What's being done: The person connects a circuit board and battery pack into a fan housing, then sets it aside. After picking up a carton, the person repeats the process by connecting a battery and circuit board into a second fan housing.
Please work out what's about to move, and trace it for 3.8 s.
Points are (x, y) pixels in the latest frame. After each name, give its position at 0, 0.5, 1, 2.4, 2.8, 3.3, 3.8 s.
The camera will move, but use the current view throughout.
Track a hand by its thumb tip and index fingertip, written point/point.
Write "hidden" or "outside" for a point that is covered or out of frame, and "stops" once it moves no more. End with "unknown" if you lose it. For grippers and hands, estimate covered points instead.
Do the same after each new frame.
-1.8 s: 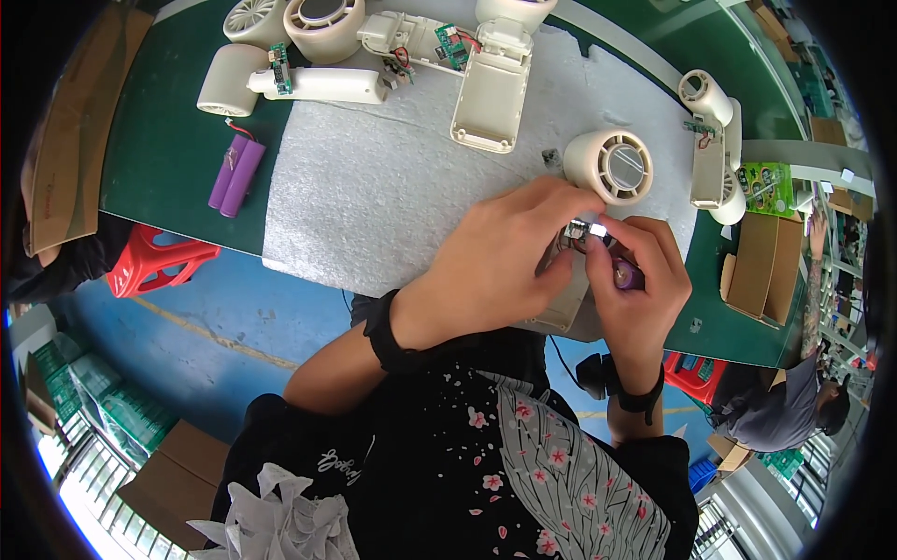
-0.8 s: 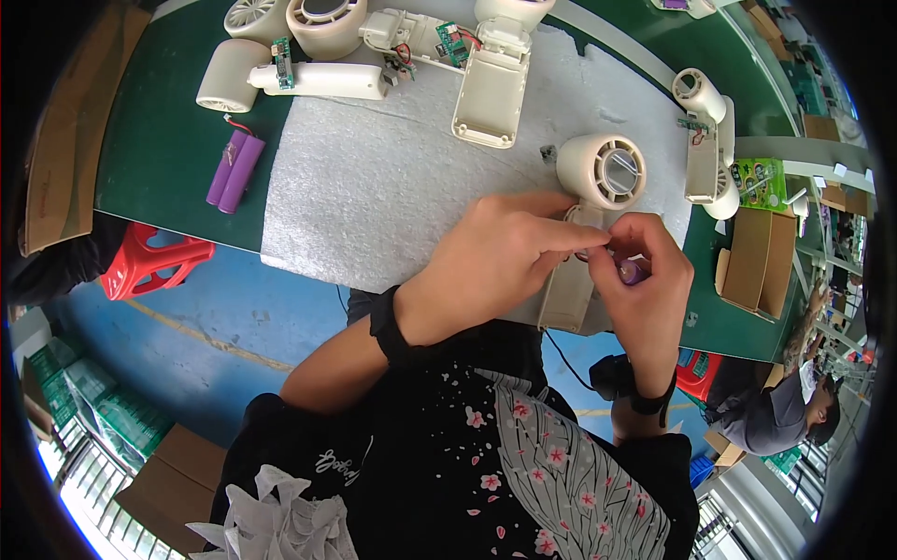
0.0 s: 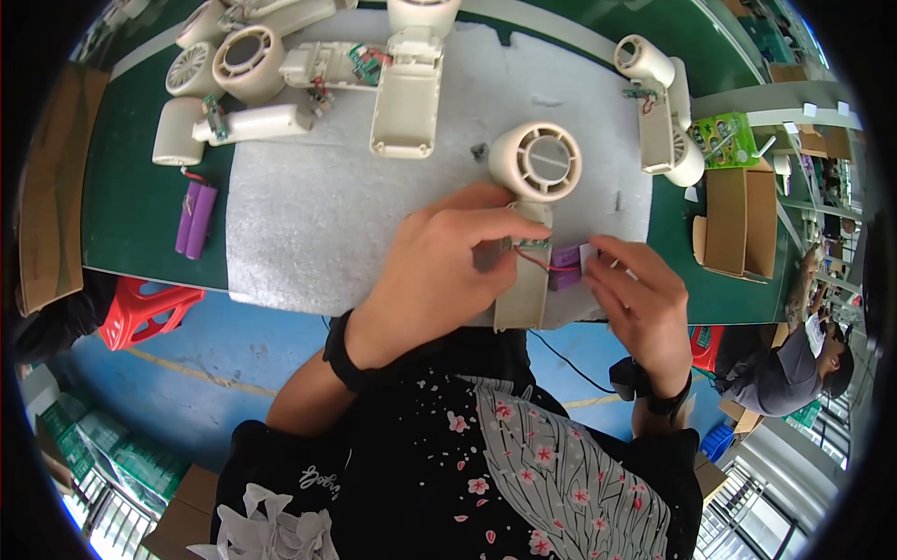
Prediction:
white handheld fan housing: (530, 207) (525, 212) (527, 213) (551, 222) (557, 222) (545, 215) (535, 211)
white handheld fan housing: hidden hidden hidden outside outside outside (560, 67)
white handheld fan housing: hidden hidden hidden outside (642, 0) (628, 18) (615, 159)
small green circuit board: hidden hidden hidden hidden hidden outside (530, 76)
left hand: (505, 257)/(540, 234) (500, 259)/(533, 237) (502, 258)/(534, 236) (533, 283)/(556, 249) (542, 286)/(562, 253) (525, 271)/(554, 247) (511, 260)/(545, 238)
right hand: (592, 285)/(596, 266) (587, 290)/(591, 276) (589, 292)/(591, 281) outside outside outside/(624, 5) (610, 156)/(624, 144)

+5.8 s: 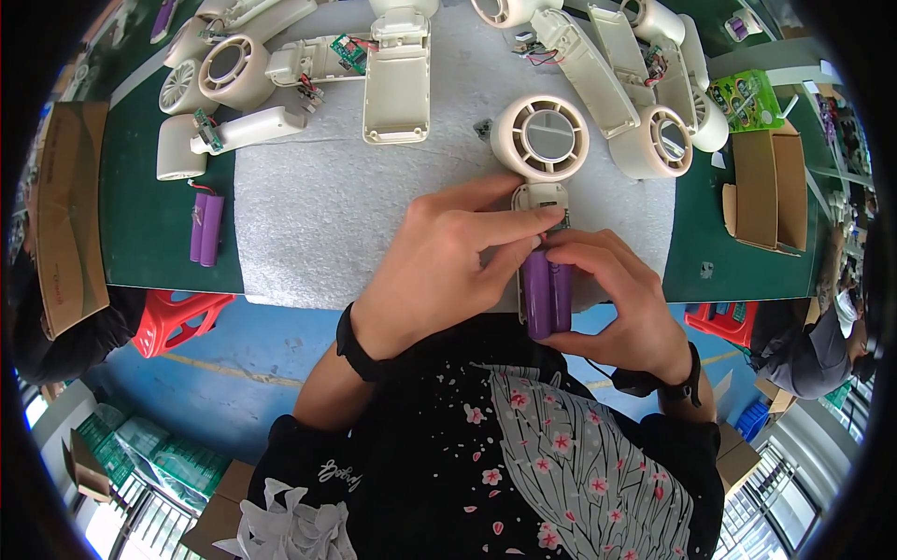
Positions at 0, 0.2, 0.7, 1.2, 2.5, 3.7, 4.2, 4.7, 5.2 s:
white handheld fan housing: (541, 189) (542, 190) (543, 195) (550, 196) (660, 101) outside outside outside hidden
purple battery pack: (548, 294) (549, 292) (554, 286) (548, 285) hidden outside outside outside hidden
white handheld fan housing: (558, 35) (558, 35) (558, 35) (558, 35) (558, 35) (565, 148) (532, 170) (532, 197) (534, 198)
purple battery pack: (206, 230) (206, 230) (206, 230) (206, 230) (206, 230) (216, 223) (599, 232) (597, 265) (556, 274)
small green circuit board: (526, 42) (526, 42) (526, 42) (526, 42) hidden (512, 174) (485, 206) (492, 223) (499, 247)
left hand: (518, 242)/(553, 211) (516, 242)/(554, 212) (530, 259)/(560, 212) (531, 285)/(559, 215) (580, 288)/(590, 193) (232, 229)/(201, 206) (546, 312)/(577, 245) (490, 243)/(509, 196) (486, 269)/(515, 227)
right hand: (551, 335)/(547, 256) (551, 333)/(550, 267) (564, 331)/(564, 293) (544, 317)/(558, 234) (704, 233)/(683, 120) (605, 161)/(597, 87) (618, 268)/(594, 210) (540, 257)/(574, 230) (530, 261)/(546, 250)

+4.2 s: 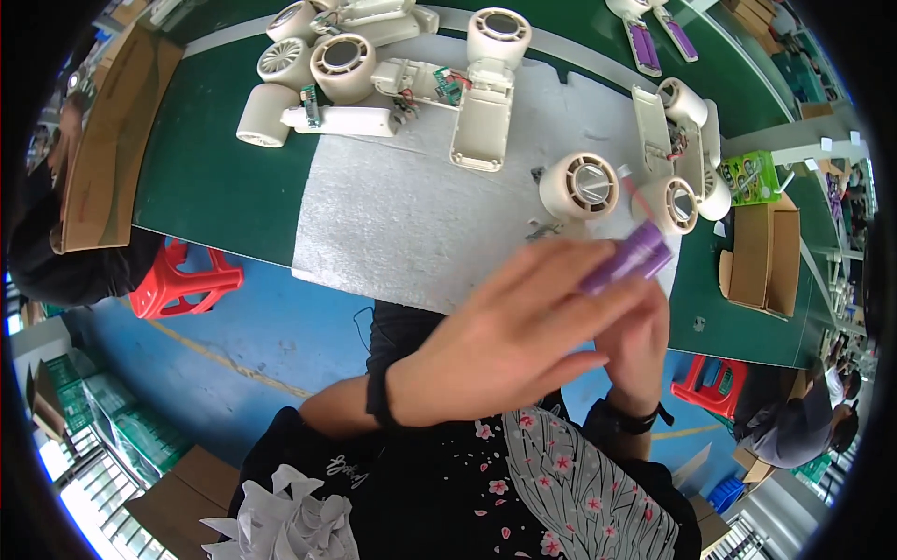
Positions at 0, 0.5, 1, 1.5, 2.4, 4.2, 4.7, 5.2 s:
white handheld fan housing: (576, 213) (571, 236) stops
purple battery pack: (626, 260) (615, 297) (579, 302) (580, 309) (621, 283) (610, 288) (609, 290) (603, 297)
small green circuit board: (542, 231) (537, 250) (541, 269) (539, 249) (535, 268) hidden hidden hidden
left hand: (573, 326)/(609, 268) (525, 271)/(551, 232) (519, 292)/(552, 258) (506, 282)/(547, 273) (535, 290)/(549, 271) (543, 275)/(546, 264) stops
right hand: (633, 297)/(617, 254) (567, 287)/(598, 267) (556, 292)/(573, 282) (564, 304)/(578, 290) (569, 288)/(596, 268) (577, 283)/(586, 265) (572, 285)/(587, 262) (565, 290)/(564, 275)

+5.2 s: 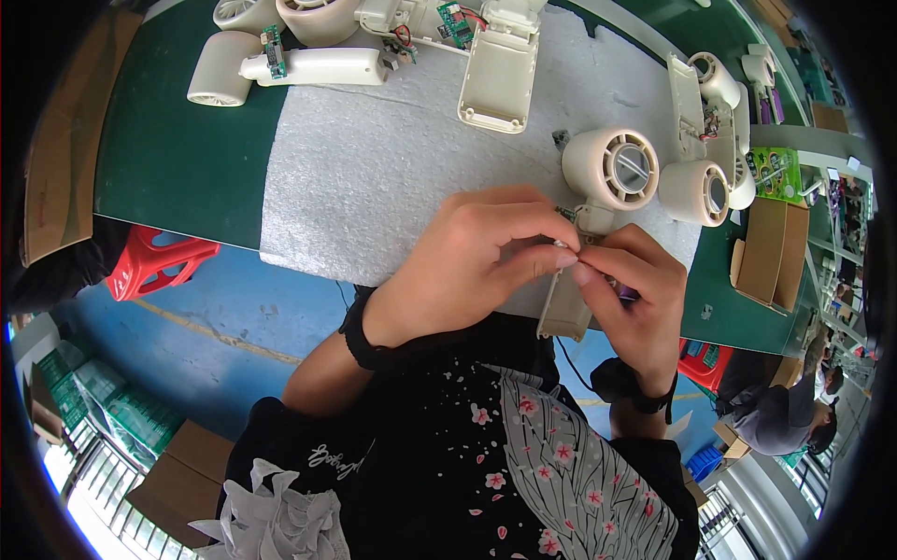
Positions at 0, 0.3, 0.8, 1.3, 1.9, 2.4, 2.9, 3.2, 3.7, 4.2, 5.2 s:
small green circuit board: hidden hidden hidden (557, 228) (569, 223) (567, 224) (575, 236) (579, 238) stops
left hand: (553, 259)/(566, 245) (560, 258)/(570, 246) (559, 252)/(568, 239) (549, 263)/(574, 216) (553, 263)/(573, 208) (555, 264)/(576, 213) (549, 256)/(587, 215) (553, 257)/(587, 215) (544, 253)/(575, 221) (545, 256)/(574, 228) (539, 252)/(570, 228)
right hand: (581, 274)/(582, 258) (587, 258)/(587, 250) (590, 260)/(588, 247) (587, 264)/(588, 253) (589, 266)/(589, 251) (588, 262)/(586, 249) (581, 264)/(588, 224) (576, 257)/(594, 219) (572, 257)/(599, 218) (577, 258)/(588, 211) (576, 256)/(585, 208)

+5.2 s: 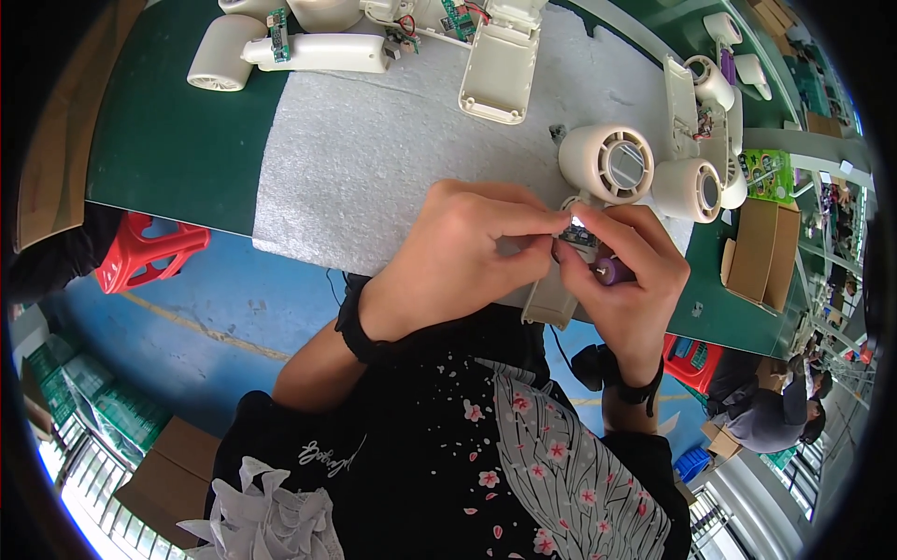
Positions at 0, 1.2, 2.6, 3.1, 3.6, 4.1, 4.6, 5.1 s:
purple battery pack: (611, 269) (595, 281) (606, 270) (635, 276) (623, 279) (624, 278) (624, 278) (628, 269)
left hand: (533, 244)/(565, 221) (522, 253)/(551, 229) (528, 249)/(558, 224) (548, 249)/(580, 204) (549, 247)/(591, 204) (551, 247)/(590, 205) (549, 248)/(592, 201) (523, 219)/(584, 192)
right hand: (569, 249)/(579, 202) (559, 260)/(567, 212) (567, 252)/(575, 204) (596, 244)/(607, 219) (584, 251)/(596, 230) (586, 248)/(600, 226) (592, 245)/(603, 221) (594, 243)/(603, 218)

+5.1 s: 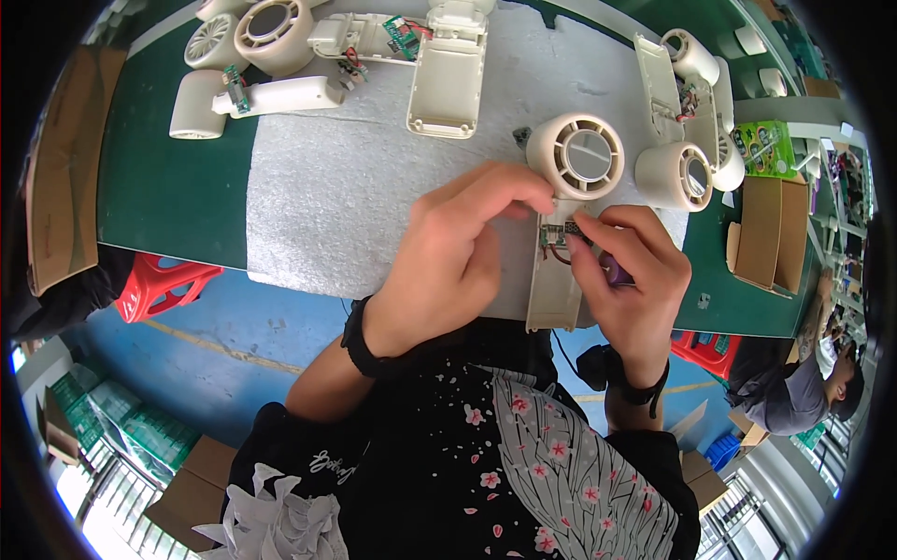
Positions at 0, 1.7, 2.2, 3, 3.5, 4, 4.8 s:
purple battery pack: (615, 269) (619, 270) (624, 265) (604, 251) stops
left hand: (497, 229)/(553, 196) (528, 233)/(559, 213) (539, 251)/(578, 227) (521, 256)/(567, 233) stops
right hand: (578, 244)/(583, 219) (578, 244)/(584, 220) (575, 248)/(593, 214) (613, 283)/(622, 265) (618, 296)/(623, 280) (620, 281)/(628, 270) (632, 276)/(641, 257)

